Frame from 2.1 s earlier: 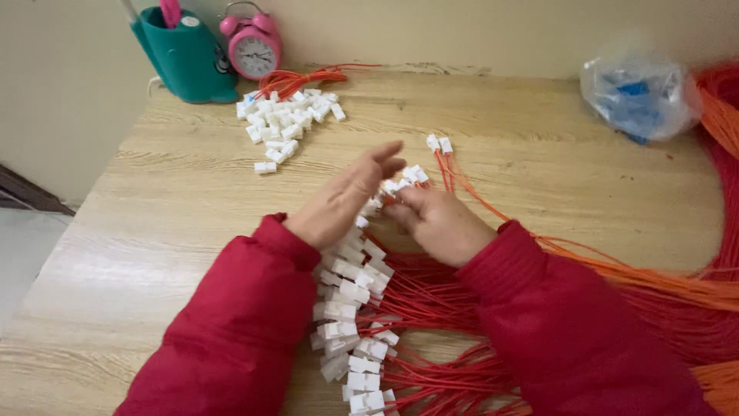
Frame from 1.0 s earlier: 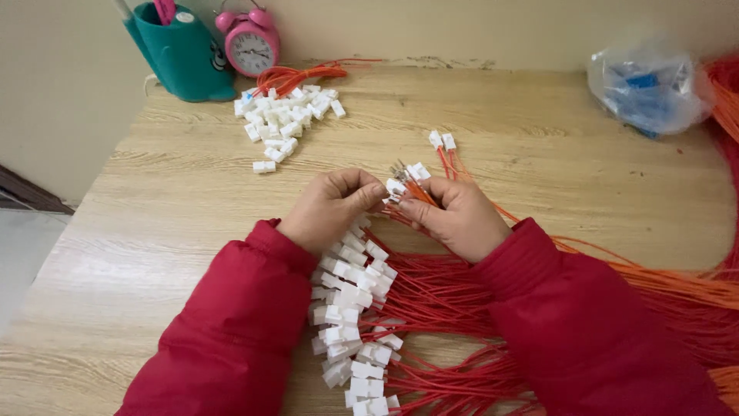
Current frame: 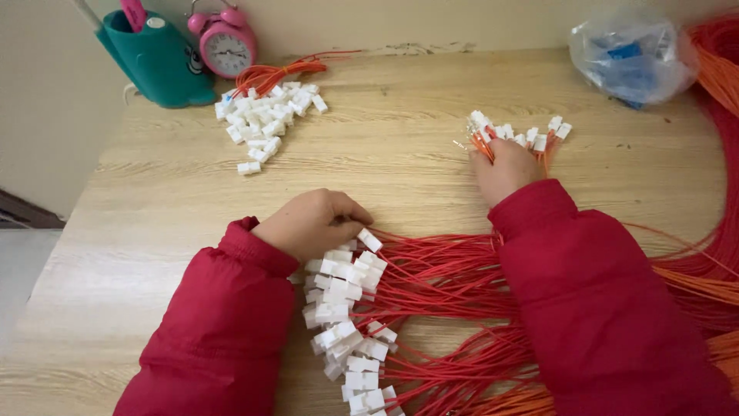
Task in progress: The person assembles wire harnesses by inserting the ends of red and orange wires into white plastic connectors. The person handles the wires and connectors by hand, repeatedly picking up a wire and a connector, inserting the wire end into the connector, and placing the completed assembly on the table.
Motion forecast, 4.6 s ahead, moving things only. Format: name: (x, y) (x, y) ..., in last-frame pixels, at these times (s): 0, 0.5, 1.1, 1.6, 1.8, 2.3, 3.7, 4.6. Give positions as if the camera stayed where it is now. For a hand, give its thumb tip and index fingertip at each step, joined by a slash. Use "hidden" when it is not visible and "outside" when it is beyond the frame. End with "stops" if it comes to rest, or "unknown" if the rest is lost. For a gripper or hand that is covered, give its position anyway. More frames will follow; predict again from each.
bundle of orange wires with metal terminals: (483, 147) (457, 158) (447, 160) (427, 155) (424, 156) (425, 162) stops
bunch of wired white connectors: (508, 134) (433, 139) stops
white connector with red wire: hidden hidden (335, 178) (371, 163) (371, 166) (372, 169) (382, 165) (388, 171)
left hand: (358, 227)/(369, 221) (357, 224)/(369, 207) (352, 190)/(359, 185) (361, 157)/(372, 143) (364, 159)/(372, 144) (367, 153)/(375, 148) (370, 160)/(371, 142) (379, 165)/(376, 154)
right hand: (478, 154)/(489, 162) (451, 170)/(463, 172) (442, 169)/(447, 171) (421, 167)/(425, 178) (417, 173)/(423, 182) (415, 176)/(418, 178) (421, 178)/(425, 182) (417, 176)/(422, 183)

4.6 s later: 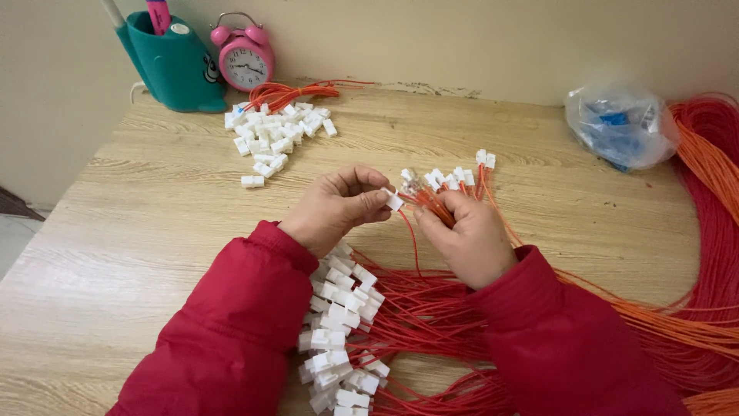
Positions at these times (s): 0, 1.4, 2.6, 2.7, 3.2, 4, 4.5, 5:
bundle of orange wires with metal terminals: (430, 202) (390, 243) (409, 202) (410, 202) (418, 198) (433, 196) stops
left hand: (388, 195)/(385, 184) (374, 209)/(381, 191) (387, 196)/(389, 190) (387, 197)/(388, 191) (388, 202)/(390, 197) (372, 191)/(389, 174) (371, 188)/(388, 180) (378, 182)/(391, 188)
right hand: (423, 211)/(427, 218) (388, 256)/(388, 241) (420, 214)/(412, 215) (420, 214)/(414, 215) (415, 208)/(419, 215) (423, 211)/(428, 223) (427, 210)/(430, 219) (421, 212)/(426, 222)

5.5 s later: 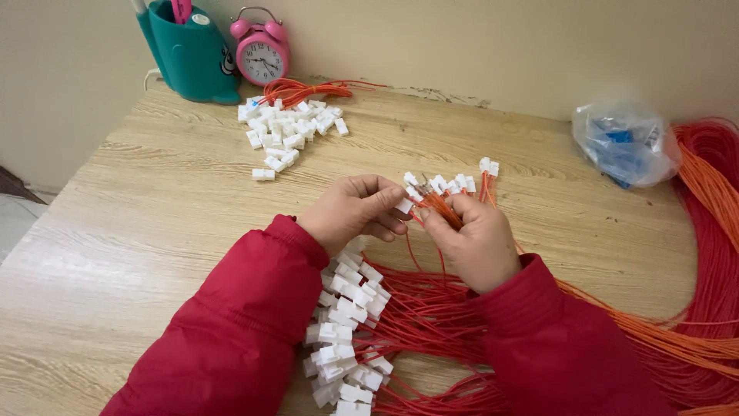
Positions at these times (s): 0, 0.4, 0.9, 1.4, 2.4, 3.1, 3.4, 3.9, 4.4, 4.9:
bundle of orange wires with metal terminals: (439, 206) (460, 189) (394, 250) (401, 249) (433, 195) (430, 195) (447, 187) (447, 196) (431, 209) (434, 207)
white connector with red wire: hidden hidden hidden (364, 226) (389, 205) (396, 215) (397, 222) (394, 210) (389, 205) (388, 205)
white connector with red wire: hidden hidden hidden hidden (380, 215) (387, 223) (388, 228) (382, 218) (375, 215) (374, 216)
white connector with red wire: hidden hidden hidden (358, 237) (373, 225) (381, 233) (381, 238) (376, 229) (370, 232) (368, 233)
left hand: (403, 190)/(404, 200) (402, 189)/(401, 193) (389, 192)/(389, 192) (378, 189)/(381, 176) (390, 186)/(399, 194) (404, 196)/(406, 204) (412, 205)/(408, 215) (399, 187)/(404, 201) (389, 179)/(394, 204) (391, 179)/(394, 205)
right hand: (431, 213)/(435, 223) (448, 192)/(443, 203) (399, 271)/(412, 260) (402, 266)/(411, 260) (432, 206)/(432, 216) (427, 203)/(424, 219) (439, 192)/(430, 205) (429, 208)/(432, 207) (423, 220)/(427, 233) (430, 224)/(437, 237)

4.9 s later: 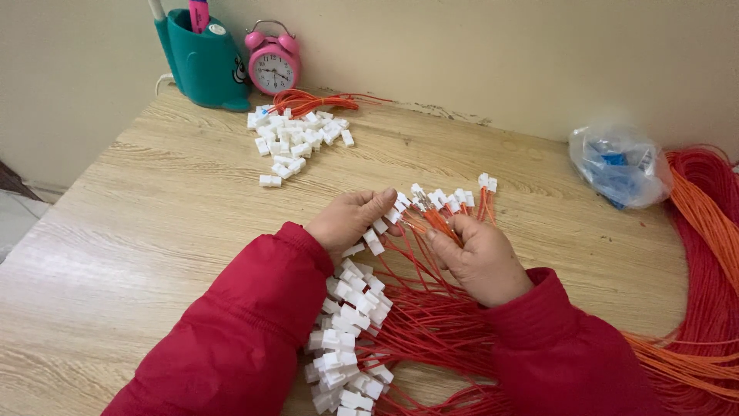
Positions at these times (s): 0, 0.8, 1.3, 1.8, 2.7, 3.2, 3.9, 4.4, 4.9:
bundle of orange wires with metal terminals: (438, 220) (437, 220) (431, 220) (428, 218) (433, 216) (436, 215) (433, 215) (467, 193) (422, 212)
left hand: (397, 190)/(398, 216) (398, 188)/(396, 216) (398, 189)/(395, 215) (399, 191)/(395, 216) (400, 201)/(408, 200) (402, 202)/(408, 201) (403, 205)/(409, 206) (401, 205)/(401, 203) (402, 197)/(407, 197)
right hand: (433, 235)/(439, 249) (434, 240)/(435, 245) (424, 232)/(425, 238) (422, 230)/(423, 237) (421, 227)/(424, 236) (423, 224)/(427, 232) (422, 227)/(425, 236) (454, 197)/(445, 211) (427, 218)/(424, 239)

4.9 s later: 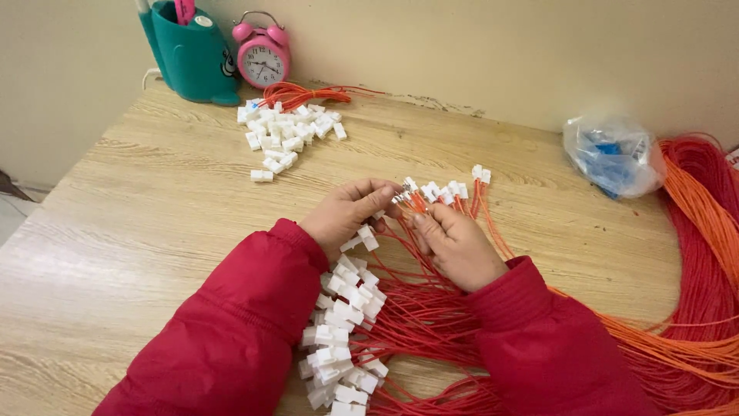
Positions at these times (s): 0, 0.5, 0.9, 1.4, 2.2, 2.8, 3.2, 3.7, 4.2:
bundle of orange wires with metal terminals: (416, 205) (424, 201) (433, 204) (432, 210) (435, 210) (431, 211) (429, 211) stops
white connector with red wire: (378, 214) (378, 216) (385, 207) (389, 204) stops
left hand: (395, 190)/(400, 189) (393, 191)/(398, 194) (386, 196)/(395, 187) (386, 192)/(394, 190) (385, 202)/(397, 187) stops
right hand: (420, 210)/(418, 232) (421, 212)/(419, 224) (424, 214)/(431, 222) (420, 230)/(424, 230) (430, 227)/(433, 230) (424, 226)/(433, 230) (421, 224)/(430, 230) stops

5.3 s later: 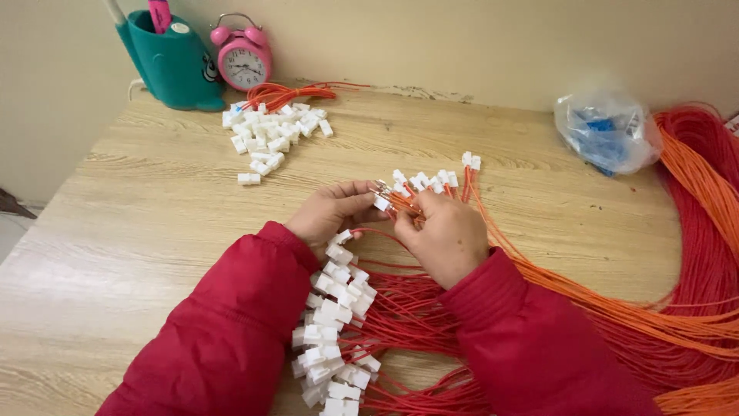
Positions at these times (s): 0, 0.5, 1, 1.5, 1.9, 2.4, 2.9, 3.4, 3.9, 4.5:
bundle of orange wires with metal terminals: (402, 202) (406, 198) (401, 202) (399, 203) (402, 196) (381, 219) (413, 197) (405, 191) (394, 198) (408, 195)
white connector with red wire: (342, 237) (342, 237) (342, 237) (342, 237) (342, 237) (342, 237) (375, 190) (378, 191) hidden hidden
right hand: (400, 213)/(413, 216) (401, 211)/(411, 215) (404, 217)/(415, 220) (403, 216)/(416, 220) (401, 206)/(406, 207) (382, 232)/(383, 223) (408, 207)/(411, 214) (407, 196)/(406, 204) (403, 204)/(399, 216) (400, 208)/(406, 208)

